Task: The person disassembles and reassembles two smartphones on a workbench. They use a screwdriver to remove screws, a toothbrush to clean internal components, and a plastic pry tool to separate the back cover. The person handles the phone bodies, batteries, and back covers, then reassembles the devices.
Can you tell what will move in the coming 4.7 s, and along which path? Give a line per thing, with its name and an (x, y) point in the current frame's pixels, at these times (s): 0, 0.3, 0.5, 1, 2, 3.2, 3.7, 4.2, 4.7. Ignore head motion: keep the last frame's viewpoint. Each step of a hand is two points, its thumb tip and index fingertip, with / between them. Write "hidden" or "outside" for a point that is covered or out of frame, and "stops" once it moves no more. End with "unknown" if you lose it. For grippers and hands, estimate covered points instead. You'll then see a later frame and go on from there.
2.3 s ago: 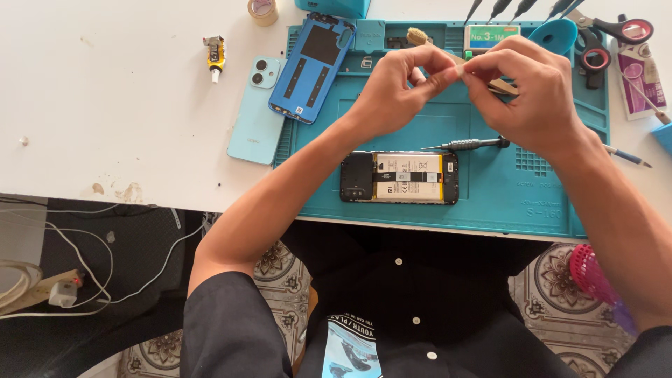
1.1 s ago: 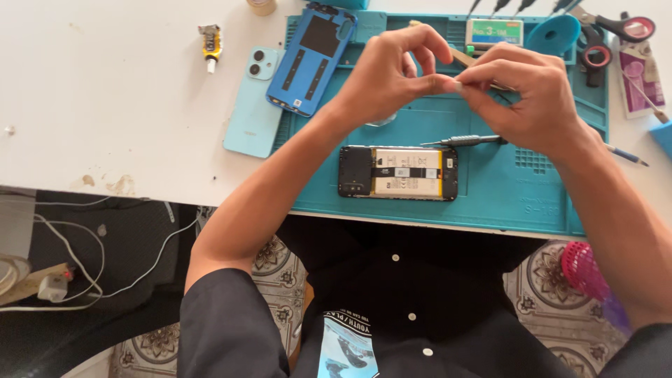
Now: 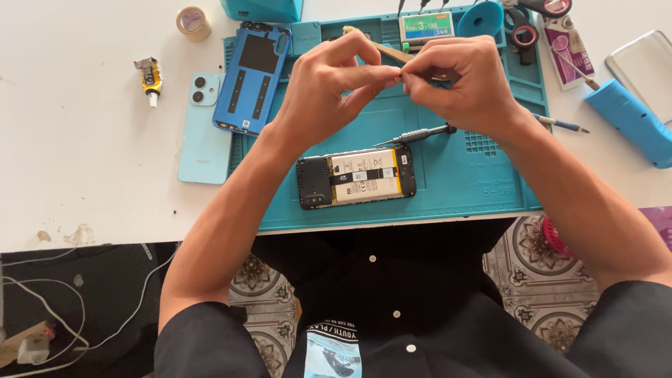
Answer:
blue phone back cover: (252, 79) (252, 79) (252, 79) (252, 79) (252, 79) (262, 84) (258, 56) (260, 44) (252, 44)
left hand: (389, 85)/(399, 78) (387, 83)/(396, 74) (389, 83)/(396, 70) (393, 80)/(394, 70) (396, 72)/(393, 68) (296, 38)/(239, 23) (271, 15)/(248, 9) outside outside
right hand: (412, 78)/(406, 80) (410, 76)/(406, 75) (407, 75)/(405, 72) (406, 72)/(401, 68) (403, 70)/(408, 66) (456, 18)/(461, 22) (407, 83)/(405, 59) (409, 101)/(412, 90) (402, 87)/(407, 58)

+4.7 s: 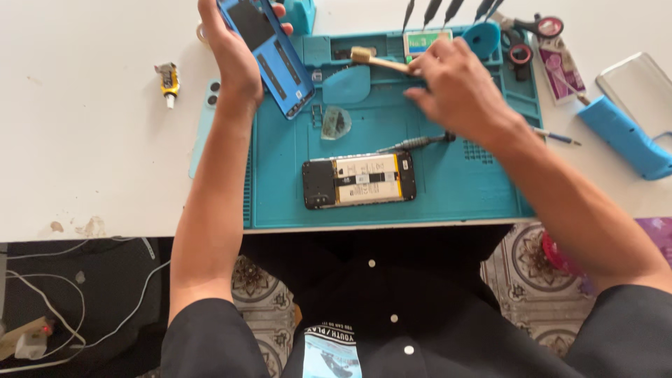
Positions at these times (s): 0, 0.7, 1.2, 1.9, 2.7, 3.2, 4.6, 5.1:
blue phone back cover: (269, 53) (268, 48) (269, 54) (271, 53) (268, 55) (274, 44) (337, 98) (348, 114)
wooden toothbrush: (404, 67) (393, 153) (373, 153) (443, 146) (420, 65) stops
left hand: outside outside outside outside outside outside (325, 10)/(350, 47) (351, 29)/(365, 66)
right hand: (406, 96)/(411, 70) (398, 145)/(407, 141) (372, 166)/(391, 162) (447, 144)/(468, 135) (382, 217)/(363, 150) (385, 206)/(380, 156) (365, 174)/(356, 107) (362, 179)/(350, 113)

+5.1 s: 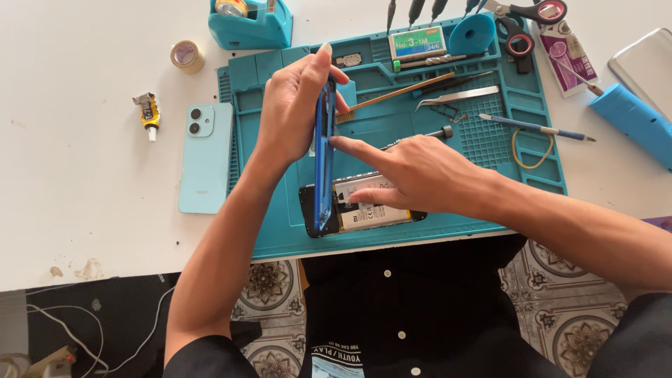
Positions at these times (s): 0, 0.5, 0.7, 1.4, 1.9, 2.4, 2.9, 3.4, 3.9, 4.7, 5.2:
blue phone back cover: (324, 149) (321, 148) (305, 130) (312, 122) (346, 124) (351, 127) (359, 133) (363, 92) (363, 36) (374, 26) (383, 43)
black-screened phone body with battery: (363, 205) (368, 206) (384, 201) (384, 94) (379, 100) (379, 114) (366, 134) (366, 89) (362, 36) (373, 26) (382, 42)
left hand: (320, 53)/(344, 84) (305, 49)/(332, 82) (266, 27)/(308, 65) (277, 28)/(312, 62) (303, 35)/(331, 68) (319, 44)/(344, 67) (336, 51)/(334, 70) (307, 41)/(321, 47) (275, 30)/(288, 47) (284, 31)/(308, 41) (302, 38)/(328, 65)
right hand: (353, 205)/(334, 135) (359, 199)/(357, 135) (374, 184)/(385, 178) (408, 81)/(403, 91) (397, 93)/(397, 97) (382, 130)/(393, 115) (364, 159)/(368, 117) (386, 139)/(374, 71) (407, 86)/(400, 55) (441, 42)/(418, 40) (471, 15)/(434, 55)

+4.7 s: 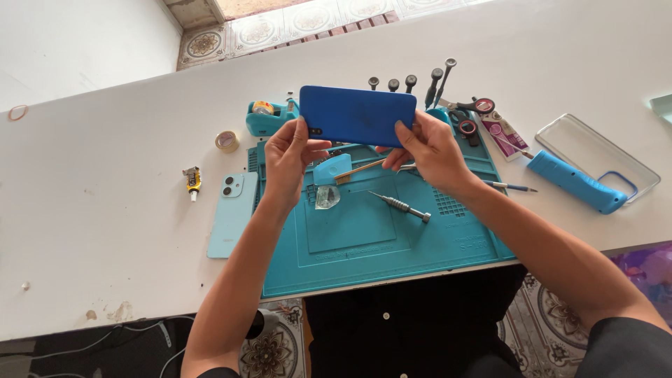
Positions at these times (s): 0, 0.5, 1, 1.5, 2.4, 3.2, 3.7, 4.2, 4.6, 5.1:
blue phone back cover: (357, 117) (364, 126) (360, 137) (363, 148) (366, 139) (360, 142) (354, 110) hidden hidden hidden
black-screened phone body with battery: (357, 117) (364, 126) (360, 137) (363, 148) (366, 142) (360, 143) (355, 123) (365, 117) (365, 117) (362, 131)
left hand: (300, 121)/(315, 126) (311, 125)/(329, 141) (307, 130)/(322, 144) (303, 129)/(316, 153) (335, 144)/(335, 136) (329, 141)/(334, 135) (305, 131)/(303, 110) (318, 136)/(326, 127) (316, 132)/(325, 126) (345, 153)/(324, 129)
right hand: (399, 124)/(387, 124) (415, 109)/(398, 132) (412, 111)/(397, 143) (407, 118)/(393, 148) (413, 121)/(417, 152) (402, 144)/(386, 134) (400, 134)/(397, 122) (405, 123)/(397, 114) (395, 129)/(398, 113) (375, 153)/(392, 126)

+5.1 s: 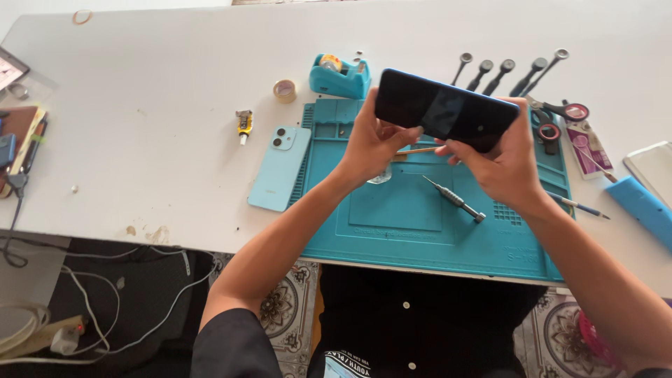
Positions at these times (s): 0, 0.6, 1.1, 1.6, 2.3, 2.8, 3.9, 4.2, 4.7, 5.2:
blue phone back cover: hidden (420, 133) (430, 116) (434, 127) (418, 146) (421, 147) hidden hidden hidden hidden
black-screened phone body with battery: (446, 111) (420, 136) (430, 116) (434, 127) (418, 146) (421, 147) (391, 155) (392, 159) (425, 125) (417, 127)
left hand: (420, 131)/(402, 99) (360, 81)/(404, 94) (372, 80)/(406, 77) (382, 91)/(403, 105) (394, 108)/(400, 121) (390, 101)/(404, 108) (360, 111)/(391, 107) (360, 108)/(397, 107) (391, 112)/(418, 111) (417, 123)/(422, 110)
right hand: (454, 138)/(484, 113) (461, 149)/(452, 129) (496, 104)/(475, 119) (484, 111)/(483, 128) (439, 152)/(437, 151) (442, 147)/(443, 151) (397, 195)/(413, 146) (403, 190)/(418, 168) (454, 128)/(455, 143) (444, 148)/(446, 146)

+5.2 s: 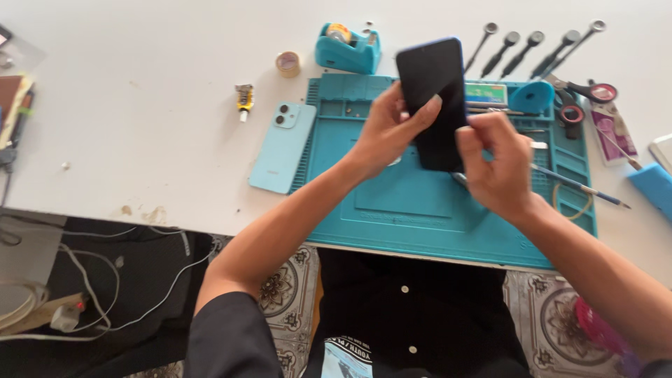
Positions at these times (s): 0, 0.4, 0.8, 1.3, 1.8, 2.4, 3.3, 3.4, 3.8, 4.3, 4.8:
black-screened phone body with battery: (435, 105) (365, 85) (378, 103) (410, 141) (413, 146) (343, 83) (201, 157) (200, 161) (227, 170) stops
wooden toothbrush: (512, 121) (512, 121) (511, 102) (523, 137) (536, 103) (513, 147) (465, 145) (461, 148) (459, 145) (459, 142) (463, 137)
light blue smartphone: (282, 147) (282, 147) (282, 147) (282, 147) (282, 147) (282, 147) (282, 147) (282, 147) (282, 147) (282, 147) (300, 135)
left hand: (436, 100)/(441, 86) (333, 43)/(373, 49) (338, 57)/(395, 54) (391, 77)/(446, 100) (402, 80)/(455, 110) (282, 24)/(351, 30) (203, 108)/(218, 137) (194, 115)/(217, 141) (229, 127)/(214, 124) (317, 141)/(262, 131) (325, 122)/(281, 111)
right hand: (464, 129)/(465, 127) (467, 141)/(476, 125) (473, 115)/(483, 112) (466, 139)/(438, 126) (490, 126)/(460, 119) (471, 153)/(450, 134) (460, 149)/(441, 136) (456, 152)/(437, 136) (457, 151)/(439, 136) (461, 148)/(442, 133) (467, 145)/(450, 130)

